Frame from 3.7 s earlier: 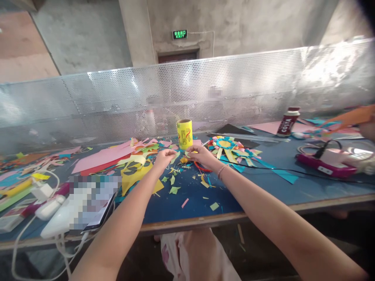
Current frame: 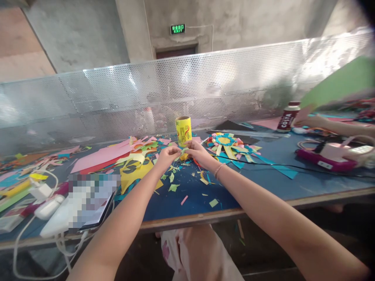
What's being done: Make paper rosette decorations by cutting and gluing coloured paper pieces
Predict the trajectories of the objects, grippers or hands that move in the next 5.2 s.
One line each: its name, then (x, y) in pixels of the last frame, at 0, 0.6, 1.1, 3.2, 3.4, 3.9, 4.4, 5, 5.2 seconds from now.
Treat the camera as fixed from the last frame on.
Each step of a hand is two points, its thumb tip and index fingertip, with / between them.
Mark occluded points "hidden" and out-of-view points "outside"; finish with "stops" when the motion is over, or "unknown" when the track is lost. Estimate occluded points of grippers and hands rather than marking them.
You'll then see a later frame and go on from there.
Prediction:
light green folded paper cluster: (180, 152) (182, 150) (182, 150) (171, 148) (170, 146) (175, 145) (177, 146) (177, 145) (173, 144)
yellow hot glue gun: (185, 157) (185, 157) (185, 157) (195, 144) (197, 137) (192, 135) stops
left hand: (183, 153)/(182, 151) (184, 154)/(183, 152) (183, 152)/(182, 151) (171, 150)/(168, 149) (171, 147)/(167, 147) (178, 147)/(174, 148) (180, 147)/(176, 148) (183, 149)/(176, 150) (179, 147)/(171, 149)
right hand: (184, 151)/(184, 146) (185, 152)/(183, 146) (185, 152)/(184, 145) (200, 151)/(198, 146) (196, 148)/(198, 144) (184, 152)/(188, 148) (186, 151)/(190, 147) (185, 150)/(189, 147) (184, 148)/(189, 146)

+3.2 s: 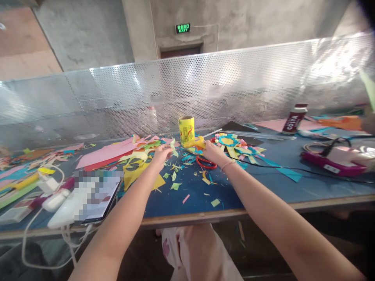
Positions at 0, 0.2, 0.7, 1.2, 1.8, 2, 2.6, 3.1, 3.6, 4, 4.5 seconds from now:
light green folded paper cluster: (173, 147) (173, 145) (178, 144) (180, 145) (180, 144) (176, 143) (167, 141) (167, 141) (168, 141) (167, 141) (164, 141)
yellow hot glue gun: (197, 144) (200, 137) (196, 135) (195, 134) (195, 135) (195, 136) (197, 137) (197, 137) stops
left hand: (174, 149)/(171, 148) (174, 146)/(170, 146) (181, 146)/(177, 147) (183, 147)/(179, 147) (186, 148)/(178, 149) (182, 146)/(174, 148) (173, 143)/(167, 146) (173, 144)/(168, 146) (173, 144)/(168, 145) (172, 143)/(167, 146) (170, 143)/(166, 143)
right hand: (203, 150)/(201, 146) (199, 148)/(201, 144) (186, 152)/(191, 147) (189, 150)/(192, 146) (187, 149)/(192, 146) (187, 147)/(192, 145) (198, 145)/(202, 142) (199, 145)/(203, 142) (200, 145)/(203, 143) (199, 146)/(203, 144) (195, 147)/(203, 144)

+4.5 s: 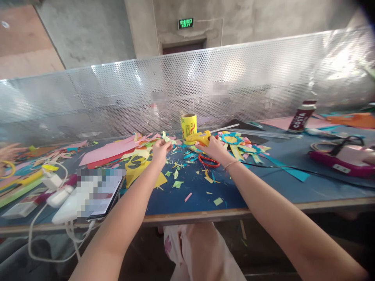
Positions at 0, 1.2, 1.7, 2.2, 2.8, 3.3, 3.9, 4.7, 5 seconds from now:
light green folded paper cluster: (166, 139) (168, 140) (168, 141) (172, 141) (174, 141) (176, 142) (179, 144) stops
yellow hot glue gun: (200, 138) (193, 154) stops
small light green paper piece: (176, 174) (176, 174) (178, 173) (188, 150) (189, 145) (191, 146) (187, 148) stops
left hand: (172, 141)/(168, 141) (171, 144)/(169, 144) (172, 144)/(170, 144) (175, 144)/(173, 143) (179, 144)/(176, 143) (182, 144)/(176, 145) (183, 146)/(178, 146) (185, 147)/(181, 145) (186, 147)/(182, 145)
right hand: (197, 145)/(206, 142) (180, 171)/(173, 168) (178, 172)/(179, 172) (186, 150)/(187, 154) (189, 150)/(187, 144) (190, 148)/(193, 142) (188, 148)/(191, 145) stops

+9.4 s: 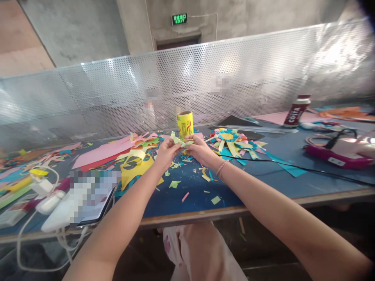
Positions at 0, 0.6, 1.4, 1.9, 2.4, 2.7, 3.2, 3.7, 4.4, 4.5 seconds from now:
light green folded paper cluster: (177, 140) (178, 140) (177, 140) (170, 139) (162, 139) (164, 140) (163, 139) (165, 140) (169, 139) (168, 139)
small light green paper piece: (187, 142) (188, 142) (187, 141) (179, 143) (170, 144) (172, 144) (171, 143) (172, 144) (176, 144) (176, 144)
small light green paper piece: (174, 184) (174, 184) (174, 184) (174, 184) (174, 184) (174, 184) (174, 184) (176, 173) (189, 143) (187, 141)
left hand: (183, 143)/(180, 140) (183, 144)/(180, 141) (184, 144)/(180, 143) (174, 143)/(169, 142) (168, 143)/(162, 143) (170, 144)/(166, 143) (168, 143)/(165, 143) (169, 143)/(166, 142) (172, 144)/(170, 142) (172, 144)/(170, 142)
right hand: (185, 147)/(186, 139) (186, 146)/(186, 139) (186, 146)/(186, 138) (189, 143)/(191, 141) (184, 158)/(179, 160) (175, 183)/(168, 178) (173, 187)/(171, 185) (173, 175)/(173, 173) (188, 142)/(189, 141) (190, 141)/(188, 140)

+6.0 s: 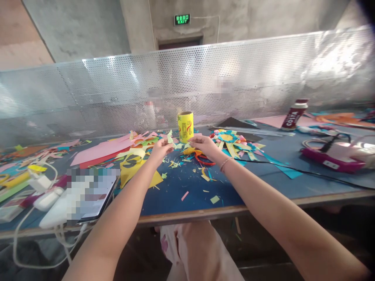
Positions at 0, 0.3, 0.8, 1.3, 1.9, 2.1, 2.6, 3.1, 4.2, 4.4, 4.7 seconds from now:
small light green paper piece: (188, 144) (189, 144) (188, 145) (189, 145) (189, 145) (189, 144) (191, 142) (191, 141) (188, 160) (189, 169) (189, 169)
right hand: (189, 144)/(189, 142) (188, 145)/(187, 141) (188, 146)/(191, 143) (189, 145)/(191, 142) (188, 145)/(191, 142) (188, 145)/(190, 141) (187, 145)/(189, 140) (187, 145)/(189, 139) (187, 160)/(186, 158) (189, 158)/(189, 159) (196, 156)/(203, 155)

